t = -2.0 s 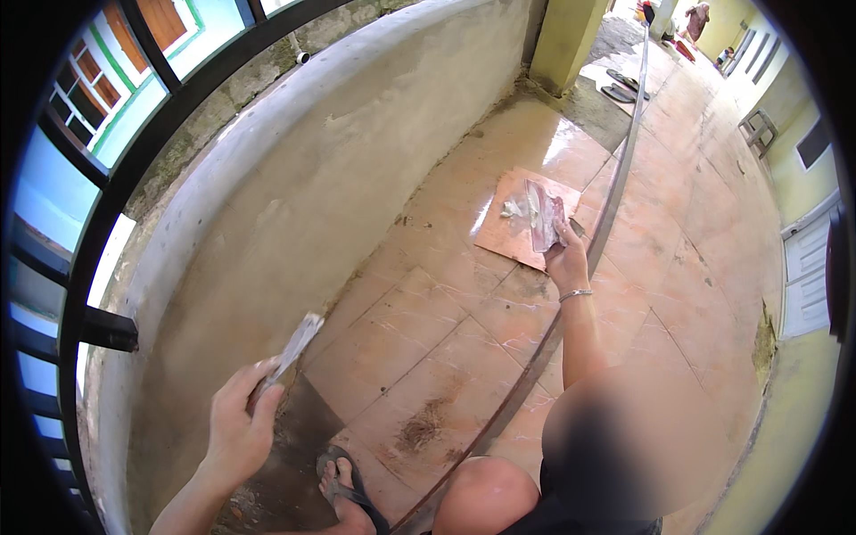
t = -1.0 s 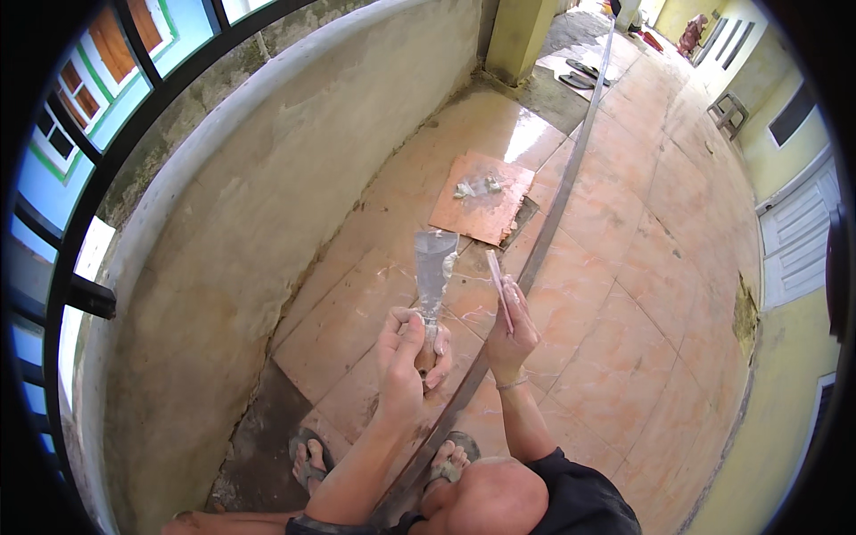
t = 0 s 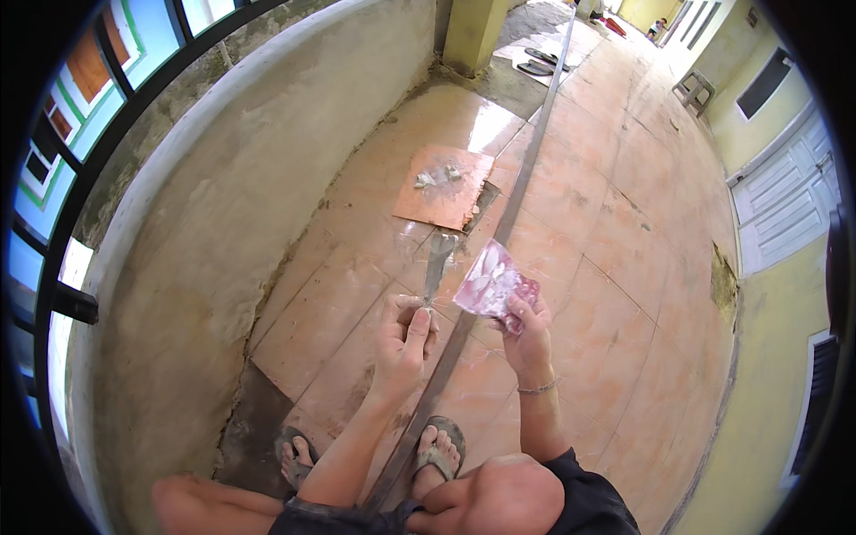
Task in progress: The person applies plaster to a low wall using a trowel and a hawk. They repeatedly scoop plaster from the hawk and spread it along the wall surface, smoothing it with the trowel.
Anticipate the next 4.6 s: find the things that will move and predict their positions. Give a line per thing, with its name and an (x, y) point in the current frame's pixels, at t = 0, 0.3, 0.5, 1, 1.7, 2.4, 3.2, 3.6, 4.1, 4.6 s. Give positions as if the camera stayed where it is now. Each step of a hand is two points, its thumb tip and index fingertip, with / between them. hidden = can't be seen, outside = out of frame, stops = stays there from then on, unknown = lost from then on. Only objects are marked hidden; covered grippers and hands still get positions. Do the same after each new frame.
metal putty knife: (435, 278) (455, 302) (455, 315) (174, 291) (89, 394) (99, 402) (90, 423) (92, 423) (91, 429) (96, 441)
flat red plastic plaster spreader: (495, 285) (487, 302) (499, 304) (451, 251) (245, 335) (204, 323) (164, 325) (149, 355) (188, 281) (159, 277)
left hand: (425, 311)/(423, 310) (432, 325)/(434, 320) (422, 331)/(427, 326) (169, 337)/(161, 321) (92, 396)/(81, 371) (106, 428)/(92, 405) (103, 454)/(90, 434) (104, 453)/(91, 433) (102, 459)/(88, 440) (106, 469)/(92, 449)
right hand: (513, 294)/(508, 278) (503, 310)/(498, 290) (518, 312)/(515, 290) (469, 259)/(461, 218) (251, 346)/(251, 332) (214, 343)/(210, 324) (187, 341)/(185, 322) (170, 361)/(162, 332) (177, 323)/(177, 301) (178, 307)/(171, 276)

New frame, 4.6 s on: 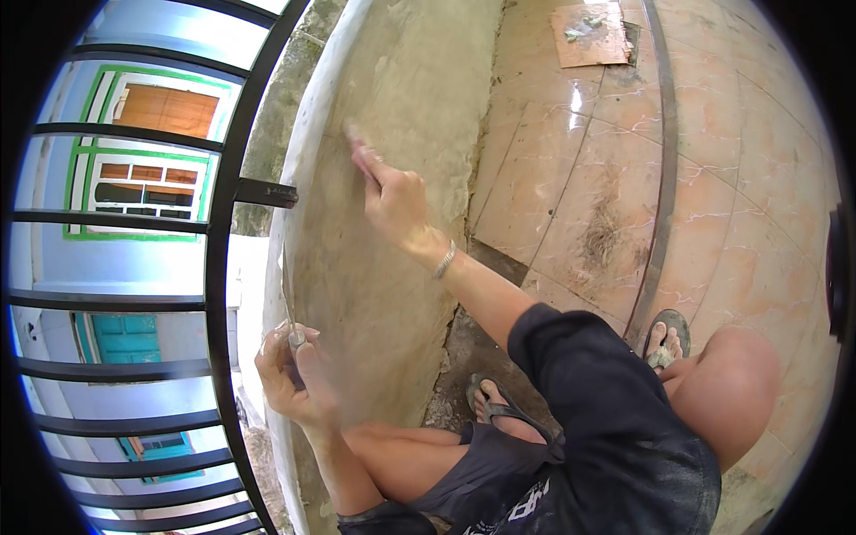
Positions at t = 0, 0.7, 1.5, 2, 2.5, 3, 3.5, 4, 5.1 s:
metal putty knife: (290, 310) (273, 318) (269, 308) (269, 302) (293, 285) (394, 196) (552, 51) (559, 56) (548, 51)
flat red plastic plaster spreader: (361, 154) (383, 185) (428, 184) (466, 204) (443, 144) (477, 86) (618, 36) (587, 30) (585, 60)
left hand: (300, 345)/(283, 323) (289, 355)/(268, 335) (289, 354)/(262, 329) (291, 345)/(265, 319) (304, 321)/(280, 296) (377, 237)/(364, 203) (547, 60)/(549, 64) (558, 61)/(560, 66) (551, 58)/(555, 63)
right hand: (389, 178)/(374, 148) (389, 170)/(382, 152) (432, 191)/(429, 170) (456, 211)/(460, 193) (447, 152)/(446, 143) (491, 94)/(502, 91) (615, 26)/(617, 16) (588, 23)/(590, 20) (589, 53)/(594, 53)

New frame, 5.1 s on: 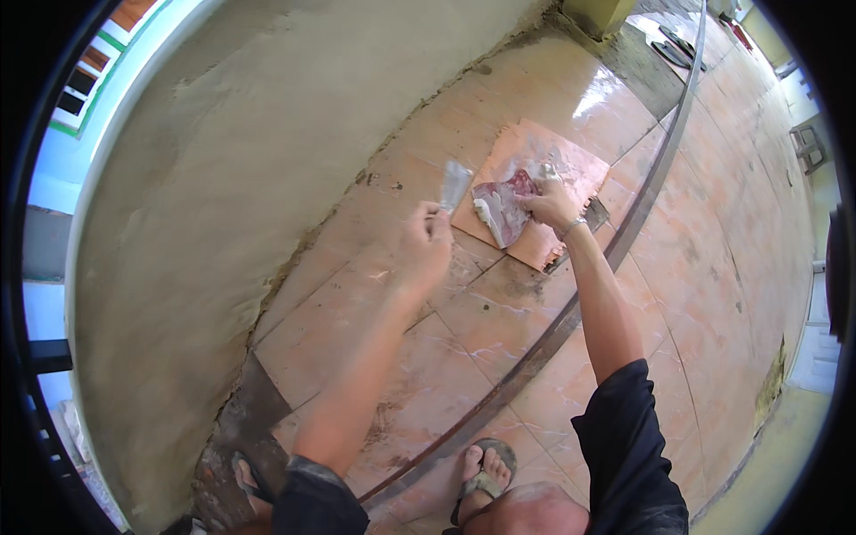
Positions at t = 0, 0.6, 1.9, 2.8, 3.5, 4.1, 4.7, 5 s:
metal putty knife: (449, 195) (503, 227) (524, 253) (478, 255) (507, 294) (508, 295) (310, 369) hidden
flat red plastic plaster spreader: (504, 206) (540, 208) (603, 223) (561, 263) (556, 259) (549, 289) (674, 404) (473, 497)
left hand: (443, 212)/(446, 216) (495, 238)/(499, 241) (506, 268)/(515, 274) (455, 283)/(473, 305) (495, 312)/(491, 309) (471, 327)/(471, 322) (313, 394)/(310, 380) (109, 505)/(98, 484)
right hand: (517, 202)/(524, 204) (553, 208)/(552, 208) (616, 217)/(611, 207) (572, 288)/(574, 270) (584, 267)/(583, 250) (573, 291)/(562, 276) (705, 442)/(700, 402) outside/(520, 493)

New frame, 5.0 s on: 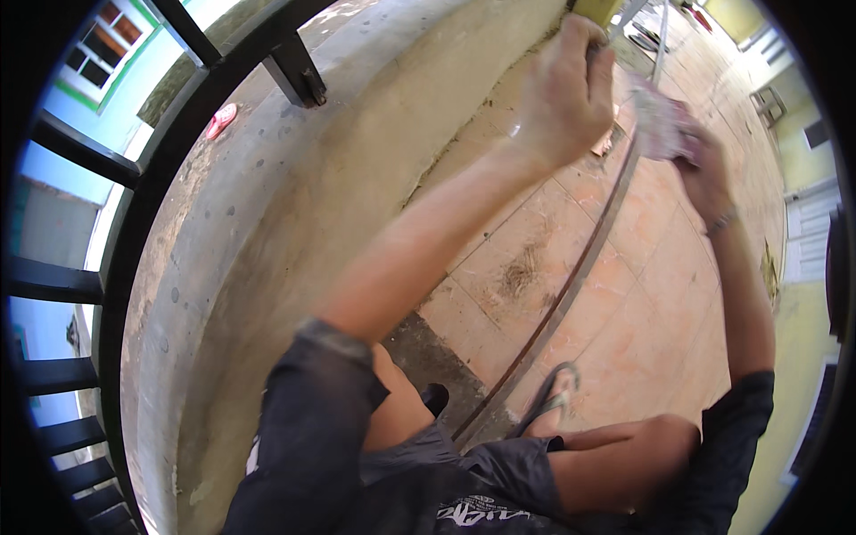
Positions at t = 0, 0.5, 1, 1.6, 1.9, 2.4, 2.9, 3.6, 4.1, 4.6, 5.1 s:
metal putty knife: (613, 29) (225, 197) (204, 180) (196, 189) (192, 187) (176, 192) (174, 192) (164, 204) (170, 203) (177, 207) (171, 202)
flat red plastic plaster spreader: (662, 124) (435, 228) (406, 196) (390, 228) (388, 220) (406, 203) (426, 203) (421, 154) (423, 163) (436, 185) (430, 199)
left hand: (605, 64)/(594, 55) (214, 215)/(212, 184) (222, 191)/(215, 191) (217, 193)/(207, 194) (213, 197)/(203, 196) (202, 200)/(190, 203) (198, 203)/(189, 206) (189, 209)/(178, 205) (196, 205)/(191, 209) stops
right hand: (684, 124)/(670, 110) (444, 231)/(443, 224) (407, 208)/(410, 192) (391, 237)/(398, 213) (387, 234)/(386, 219) (421, 206)/(415, 205) (429, 206)/(426, 200) (420, 163)/(417, 160) (431, 171)/(426, 167) (437, 187)/(434, 181) (423, 209)/(426, 201)

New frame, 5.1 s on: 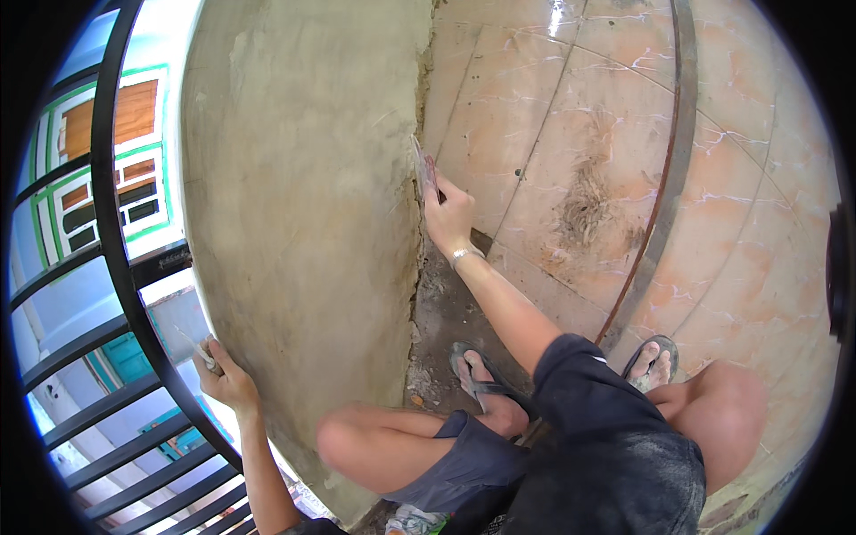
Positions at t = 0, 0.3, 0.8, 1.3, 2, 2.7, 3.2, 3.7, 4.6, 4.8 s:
flat red plastic plaster spreader: (427, 170) (388, 226) (420, 202) (409, 199) (400, 217) (396, 228) (419, 179) (431, 118) (393, 163) (431, 143)
right hand: (421, 188)/(426, 173) (403, 228)/(403, 216) (416, 220)/(415, 207) (413, 221)/(409, 200) (402, 235)/(398, 222) (403, 226)/(411, 234) (413, 180)/(416, 182) (418, 126)/(427, 142) (394, 174)/(396, 177) (436, 150)/(437, 156)

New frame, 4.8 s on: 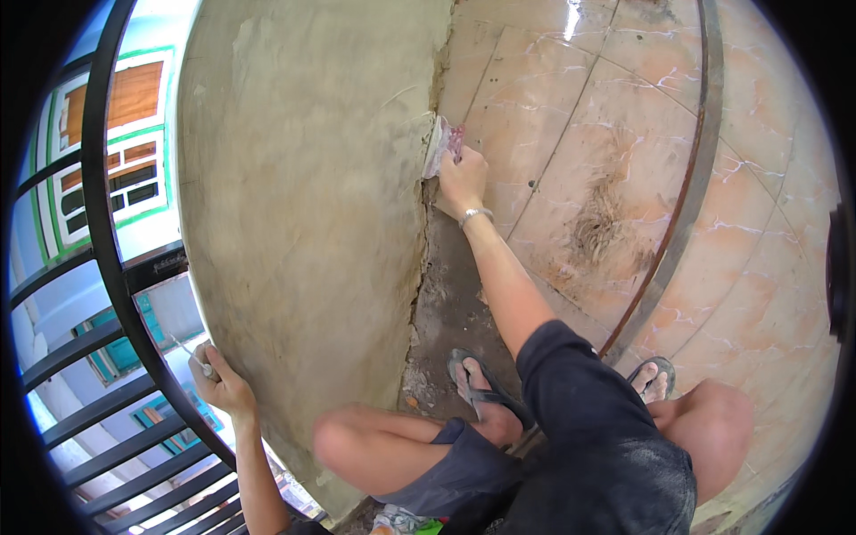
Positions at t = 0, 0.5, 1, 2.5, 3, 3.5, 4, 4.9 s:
metal putty knife: (195, 360) (198, 358) (196, 359) (481, 298) (493, 298) (502, 311) (469, 313) (455, 290)
flat red plastic plaster spreader: (443, 146) (414, 154) (431, 151) (502, 312) (619, 270) (617, 332) (568, 316) (541, 290)
left hand: (209, 349)/(213, 346) (207, 347)/(210, 343) (207, 348)/(212, 346) (480, 319)/(479, 302) (483, 330)/(480, 312) (489, 341)/(483, 319) (465, 347)/(459, 327) (458, 312)/(445, 290)
right hand: (448, 154)/(448, 160) (412, 166)/(413, 172) (420, 175)/(427, 173) (524, 327)/(515, 309) (627, 297)/(624, 272) (609, 359)/(622, 333) (590, 324)/(574, 308) (556, 313)/(562, 297)

